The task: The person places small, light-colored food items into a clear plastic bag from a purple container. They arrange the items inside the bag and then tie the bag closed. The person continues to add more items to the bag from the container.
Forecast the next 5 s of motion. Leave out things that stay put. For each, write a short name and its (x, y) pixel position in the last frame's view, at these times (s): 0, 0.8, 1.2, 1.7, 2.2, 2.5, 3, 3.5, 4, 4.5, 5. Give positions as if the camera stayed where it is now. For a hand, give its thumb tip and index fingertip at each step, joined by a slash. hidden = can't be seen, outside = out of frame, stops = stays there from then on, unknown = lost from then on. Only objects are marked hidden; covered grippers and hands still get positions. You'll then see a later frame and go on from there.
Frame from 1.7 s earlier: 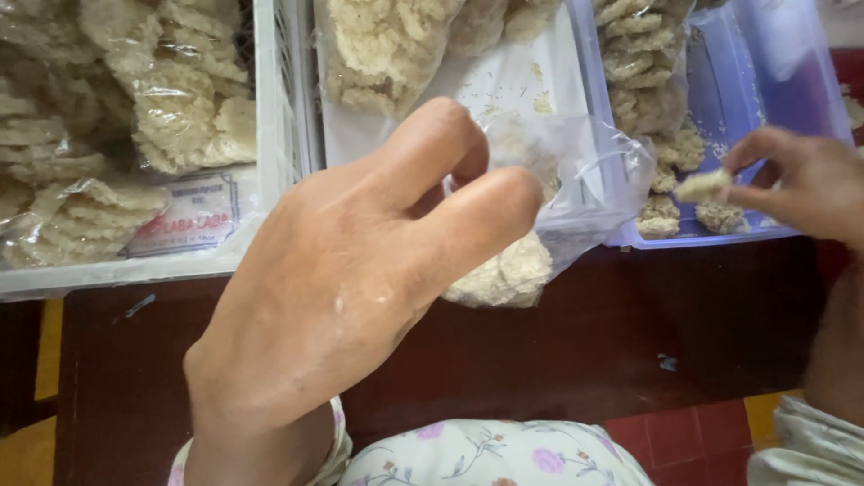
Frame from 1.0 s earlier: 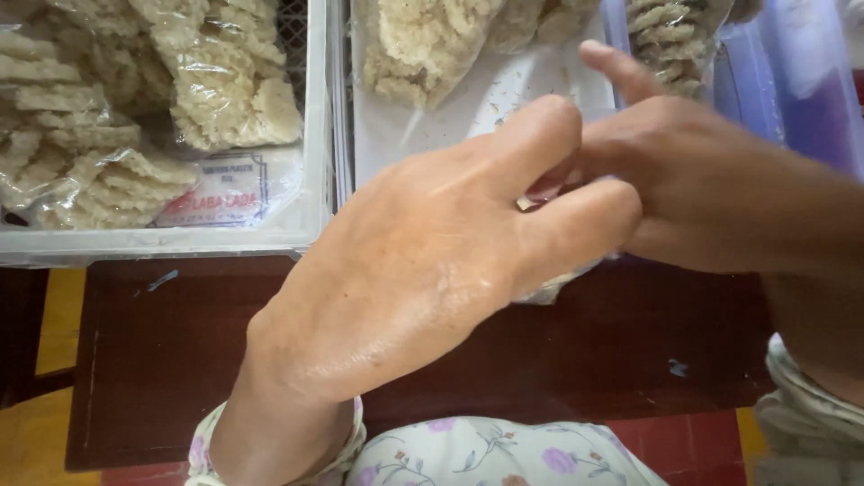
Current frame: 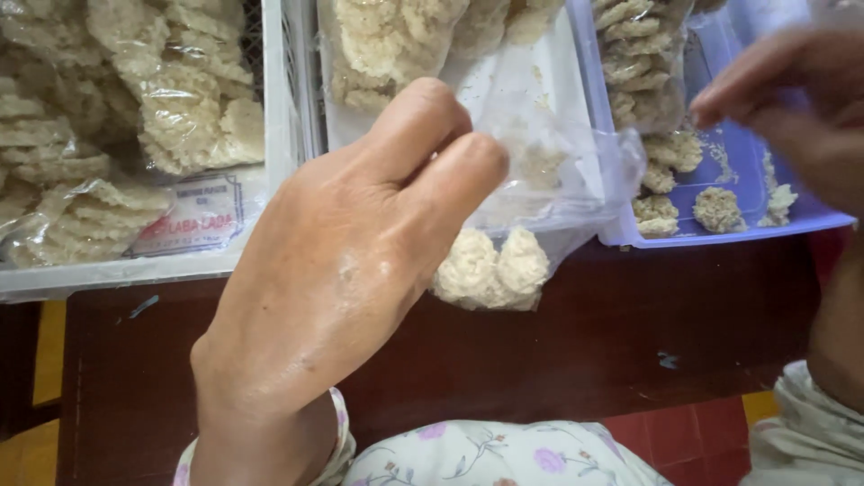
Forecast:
clear plastic bag: (529, 223) (532, 219) (527, 226) (503, 266) (524, 231) (540, 224) (545, 220) (560, 268) (587, 290) (541, 297) (541, 236)
round rice cracker: (522, 259) (534, 257) (526, 265) (524, 259) (522, 253) (533, 251) (539, 248) hidden hidden hidden hidden
round rice cracker: (678, 150) (717, 170) (590, 119) (499, 285) (504, 290) (514, 287) (520, 283) hidden hidden hidden (513, 299)
round rice cracker: (717, 209) (717, 209) (717, 209) (717, 209) (717, 209) (717, 209) (713, 202) hidden hidden hidden (506, 253)
left hand: (404, 162)/(457, 200) (439, 148)/(459, 184) (465, 176)/(473, 193) (444, 192)/(478, 225) (422, 181)/(469, 208) (429, 163)/(471, 200) (441, 161)/(469, 203) (517, 217)/(516, 242) (522, 224)/(516, 270) (510, 228)/(518, 265) (414, 169)/(455, 223)
right hand: (717, 100)/(708, 108) (730, 170)/(743, 150) (665, 206)/(621, 137) (520, 269)/(516, 267) (606, 228)/(635, 203) (727, 134)/(735, 122) (731, 212)/(733, 193) unknown

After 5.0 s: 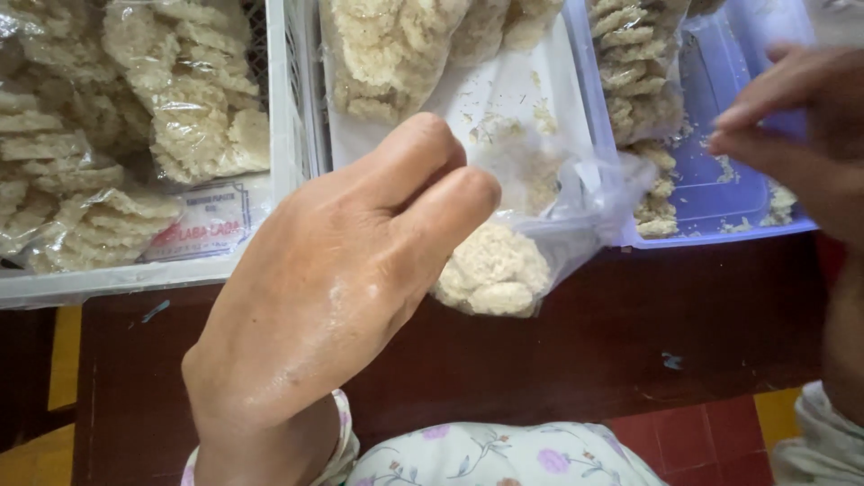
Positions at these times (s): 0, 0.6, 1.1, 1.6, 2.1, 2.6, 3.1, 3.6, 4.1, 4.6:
clear plastic bag: (527, 236) (539, 218) (539, 234) (523, 273) (527, 245) (537, 224) (535, 223) (533, 228) (527, 228) (507, 270)
round rice cracker: (501, 297) (523, 292) (512, 297) (511, 297) (510, 296) (521, 292) (523, 292) (519, 297) (513, 297) (500, 299)
round rice cracker: (656, 216) (662, 219) (708, 117) hidden hidden hidden hidden hidden hidden hidden
round rice cracker: (653, 159) (653, 159) (653, 159) (653, 159) (653, 159) (653, 159) (673, 159) (660, 161) (733, 85) (682, 128)
left hand: (406, 175)/(444, 225) (457, 179)/(463, 217) (448, 183)/(486, 229) (482, 205)/(506, 239) (458, 201)/(490, 222) (416, 188)/(464, 231) (423, 185)/(463, 227) (424, 190)/(458, 229) (434, 181)/(475, 214) (481, 190)/(523, 189)
right hand: (710, 146)/(725, 135) (677, 212)/(658, 205) (727, 96)/(688, 69) (549, 203)/(585, 251) (590, 187)/(545, 229) (646, 161)/(678, 156) (693, 184)/(700, 172) (665, 170)/(682, 154) (747, 101)/(773, 79) (514, 207)/(488, 237)

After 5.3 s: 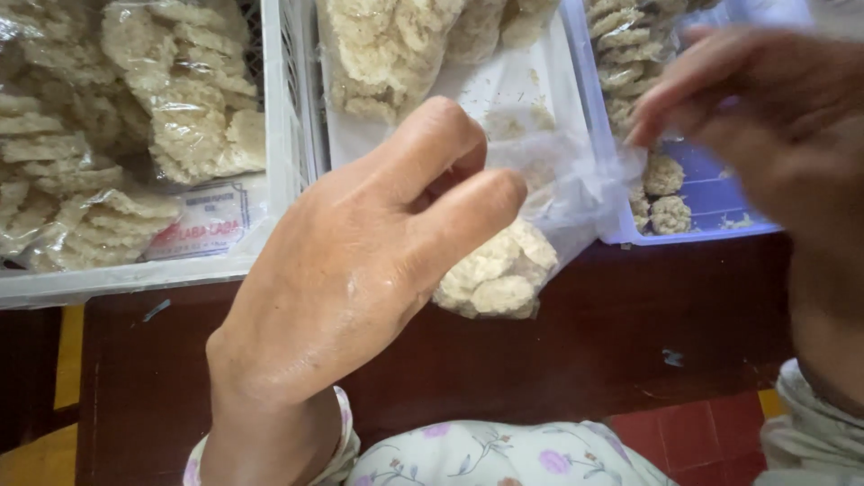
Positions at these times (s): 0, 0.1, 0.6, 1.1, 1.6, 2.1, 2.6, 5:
clear plastic bag: (529, 232) (528, 228) (533, 224) (511, 235) (506, 242) (505, 244) (496, 244) (514, 218)
round rice cracker: (502, 294) (505, 293) (516, 292) (495, 301) (488, 307) (487, 310) (478, 310) hidden
round rice cracker: (661, 174) (661, 174) (664, 176) (649, 170) (650, 172) (655, 174) (688, 173) hidden
left hand: (416, 188)/(467, 219) (422, 175)/(466, 214) (444, 169)/(476, 192) (409, 173)/(456, 204) (411, 185)/(449, 209) (405, 181)/(447, 210) (397, 188)/(443, 207) (417, 168)/(446, 207)
right hand: (651, 99)/(640, 113) (680, 101)/(679, 107) (673, 193)/(694, 179) (660, 189)/(672, 174) (651, 183)/(666, 172) (665, 181)/(672, 167) (701, 182)/(708, 158) outside

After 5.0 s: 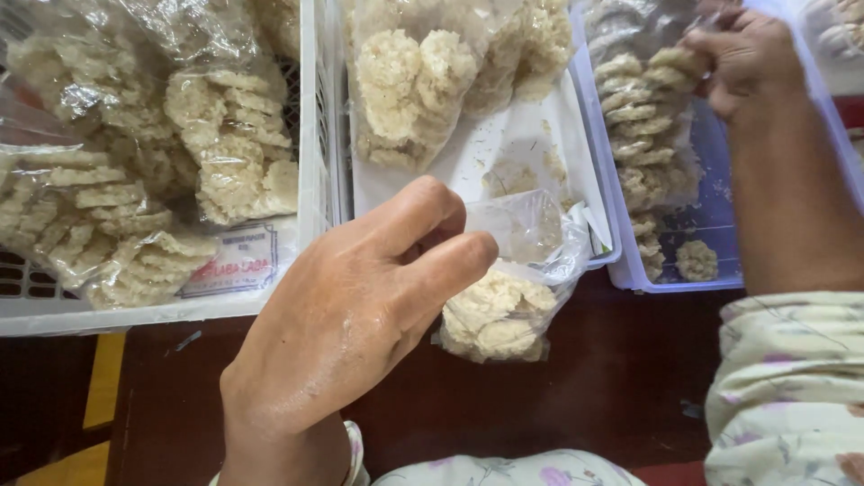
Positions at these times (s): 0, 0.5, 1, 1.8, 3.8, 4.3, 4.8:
clear plastic bag: (513, 279) (520, 285) (514, 286) (511, 289) (531, 269) (532, 270) (518, 293)
clear bag of stacked rice crackers: (648, 124) (658, 105) (675, 73) (667, 67) (792, 25) (796, 53) (796, 53)
left hand: (427, 231)/(451, 268) (455, 245)/(459, 271) (441, 242)/(449, 277) (441, 236)/(450, 275) (473, 250)/(477, 252) (470, 247)/(484, 236) (455, 240)/(469, 253)

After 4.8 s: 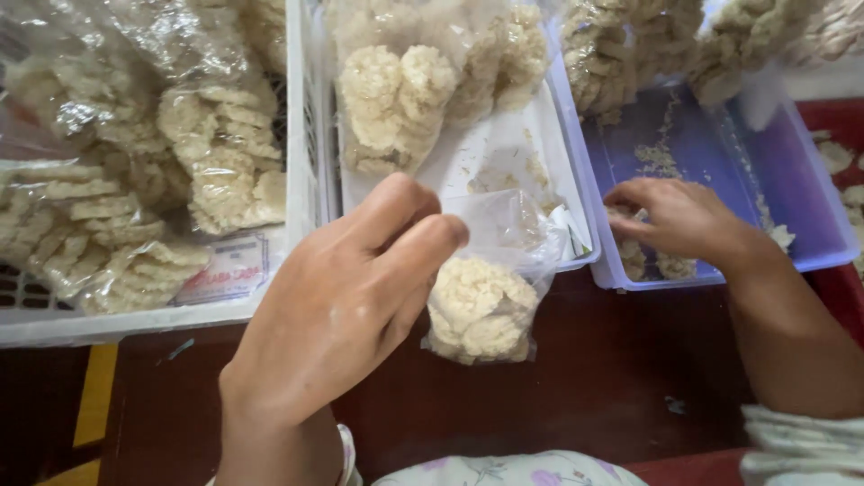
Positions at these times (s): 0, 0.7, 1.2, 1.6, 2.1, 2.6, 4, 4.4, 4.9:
clear plastic bag: (491, 281) (477, 303) (484, 322) (474, 308) (488, 278) (493, 275) (499, 276) (509, 274) (498, 280)
round rice cracker: (621, 220) (497, 200) (525, 305) (505, 312) hidden hidden hidden hidden hidden
round rice cracker: (627, 238) (627, 238) (627, 238) (627, 238) (627, 238) (672, 216) (507, 252) (526, 248) (518, 253)
round rice cracker: (676, 265) (676, 265) (676, 265) (676, 265) (676, 265) (676, 265) (676, 265) (649, 261) (542, 187)
left hand: (431, 232)/(445, 244) (447, 238)/(457, 246) (421, 258)/(463, 278) (430, 246)/(446, 268) (430, 232)/(443, 258) (423, 228)/(438, 253) (416, 238)/(459, 258) (437, 242)/(458, 240) (453, 241)/(458, 238)
right hand: (603, 223)/(609, 207) (522, 214)/(515, 248) (546, 262)/(540, 278) (523, 251)/(552, 289) (630, 224)/(627, 214) (678, 200)/(664, 196) (672, 227)/(674, 211) (661, 272)/(659, 252) (573, 190)/(557, 169)

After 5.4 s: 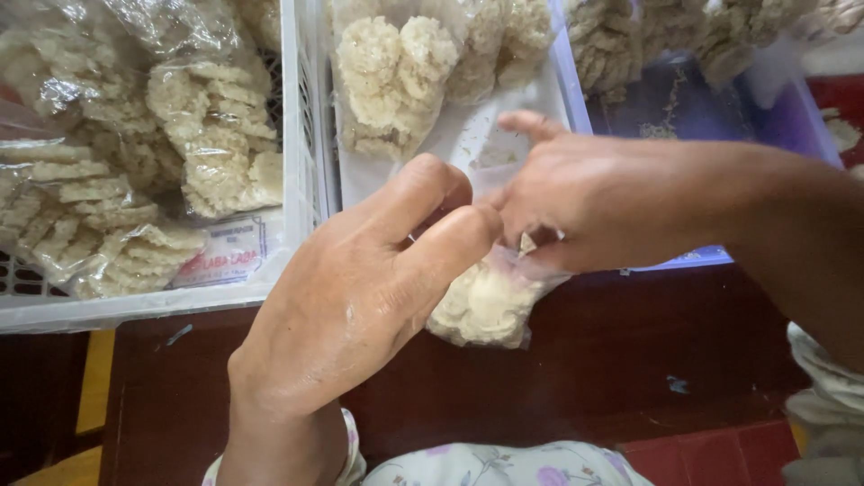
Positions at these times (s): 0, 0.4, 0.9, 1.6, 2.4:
clear plastic bag: (489, 277) (495, 278) (514, 251) (495, 275) (498, 302)
round rice cracker: (545, 181) (535, 201) (522, 228) hidden hidden
round rice cracker: (639, 233) (636, 230) (634, 228) (517, 220) hidden
left hand: (434, 223)/(471, 241) (443, 224)/(468, 246) (445, 216)/(462, 215) (470, 234)/(466, 226) (471, 273)/(473, 295)
right hand: (530, 261)/(566, 263) (527, 215)/(525, 244) (627, 251)/(614, 222) (542, 227)/(544, 194) (515, 309)/(456, 235)

